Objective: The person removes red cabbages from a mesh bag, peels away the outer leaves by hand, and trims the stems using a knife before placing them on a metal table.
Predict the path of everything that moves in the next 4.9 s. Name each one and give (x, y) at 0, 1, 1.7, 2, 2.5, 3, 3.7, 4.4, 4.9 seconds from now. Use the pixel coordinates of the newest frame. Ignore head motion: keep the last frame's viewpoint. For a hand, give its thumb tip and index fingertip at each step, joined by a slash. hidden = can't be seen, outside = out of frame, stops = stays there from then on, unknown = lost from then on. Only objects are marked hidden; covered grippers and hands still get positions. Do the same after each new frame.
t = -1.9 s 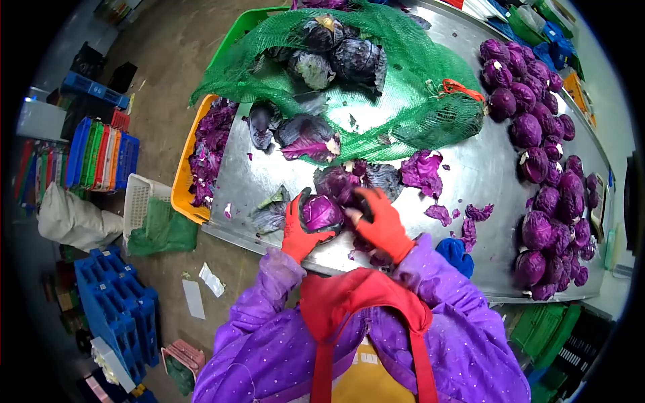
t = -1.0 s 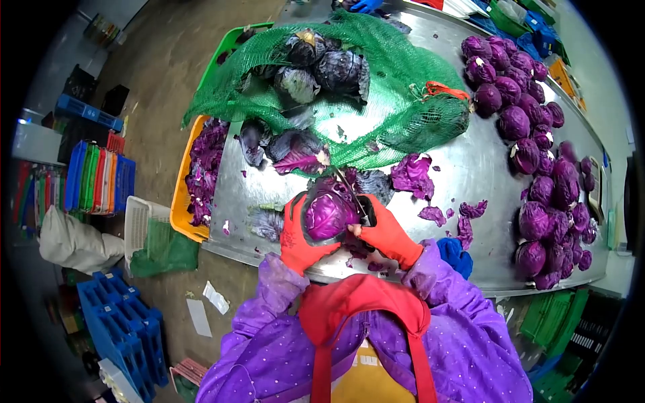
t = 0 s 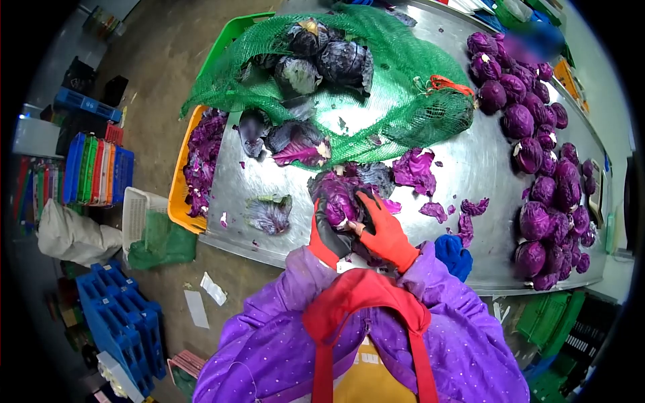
purple cabbage: (340, 209) (340, 204) (334, 204) (333, 202) (332, 202) (347, 196) (346, 189) (334, 202) (338, 214)
curved knife: hidden (365, 190) (363, 164) (362, 154) (410, 172) (381, 185) (353, 181) (384, 177) (383, 186)
broad purple cabbage leaf: hidden hidden hidden hidden hidden hidden hidden (363, 178) (377, 162)
left hand: (323, 196)/(347, 186) (319, 187)/(346, 180) (311, 187)/(342, 187) (310, 191)/(336, 185) (300, 196)/(334, 184) (341, 223)/(316, 191) (357, 206)/(330, 165) (341, 224)/(313, 188) (338, 250)/(322, 189)
right hand: (352, 228)/(360, 193) (364, 192)/(368, 175) (348, 206)/(349, 180) (361, 173)/(366, 171) (397, 170)/(394, 175) (367, 211)/(371, 186) (366, 198)/(366, 168) (386, 171)/(379, 167) (376, 197)/(371, 192)

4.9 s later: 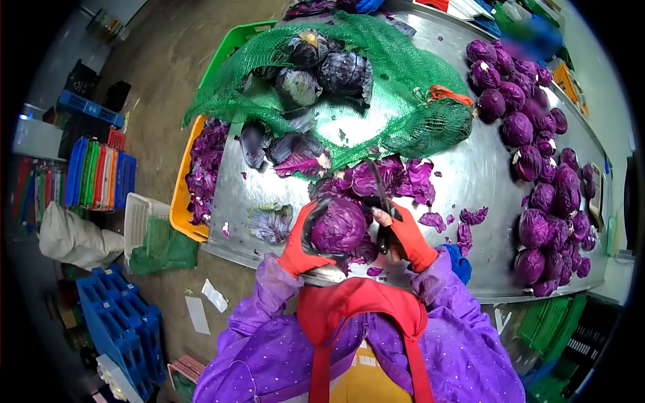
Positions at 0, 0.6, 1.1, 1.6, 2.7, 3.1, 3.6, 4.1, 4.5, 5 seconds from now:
purple cabbage: (338, 226) (342, 224) (365, 213) (367, 209) (361, 221) (365, 217) (366, 217) (361, 221) (353, 213) (348, 216)
curved knife: (382, 198) (408, 199) (391, 217) (377, 206) (432, 196) (425, 197) (414, 199) (400, 201) (406, 202) (420, 205)
torn purple cabbage leaf: hidden hidden hidden hidden (409, 188) (419, 179) stops
left hand: (337, 261)/(322, 201) (316, 213)/(358, 207) (347, 210)/(365, 213) (375, 235)/(351, 188) (368, 246)/(344, 205) (358, 224)/(356, 207) (361, 219)/(351, 202) (341, 215)/(350, 203) (335, 213)/(347, 201) (325, 215)/(339, 201)
right hand: (374, 210)/(370, 204) (398, 219)/(389, 210) (375, 230)/(389, 200) (384, 228)/(394, 200) (435, 191)/(428, 185) (381, 236)/(394, 214) (403, 219)/(404, 218) (389, 216)/(381, 207) (386, 220)/(388, 218) (409, 196)/(411, 180)

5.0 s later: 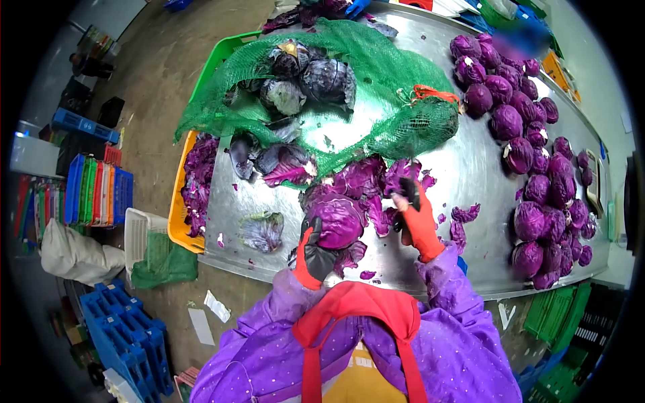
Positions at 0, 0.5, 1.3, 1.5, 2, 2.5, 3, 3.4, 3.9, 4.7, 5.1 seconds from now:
purple cabbage: (336, 222) (344, 226) (376, 255) (389, 256) (453, 256) (524, 155) (530, 135) stops
curved knife: (405, 207) (383, 201) (418, 211) (432, 211) (487, 223) (494, 257) (473, 260) (457, 254) (456, 254) (450, 246) (447, 242)
large dark unpeeled cabbage: (329, 83) (329, 83) (329, 83) (329, 83) (329, 83) (329, 83) (329, 83) (327, 85) (326, 87) (341, 87) (344, 139)
small dark cabbage with yellow stem: (289, 59) (289, 59) (289, 59) (289, 59) (289, 59) (289, 59) (289, 59) (289, 59) (289, 59) (289, 59) (338, 74)
left hand: (312, 222)/(326, 207) (317, 217)/(343, 210) (378, 267)/(372, 206) (390, 280)/(385, 207) (457, 272)/(463, 208) (533, 147)/(527, 138) (479, 117)/(469, 103) (328, 77)/(296, 84) (328, 79)/(287, 89) (349, 92)/(312, 73) (336, 154)/(316, 127)
right hand: (393, 199)/(396, 182) (373, 216)/(375, 204) (406, 232)/(404, 227) (424, 223)/(421, 225) (483, 237)/(477, 232) (490, 261)/(484, 254) (463, 278)/(461, 271) (450, 261)/(445, 255) (442, 250)/(439, 239) (433, 238)/(434, 229) (427, 251)/(431, 240)

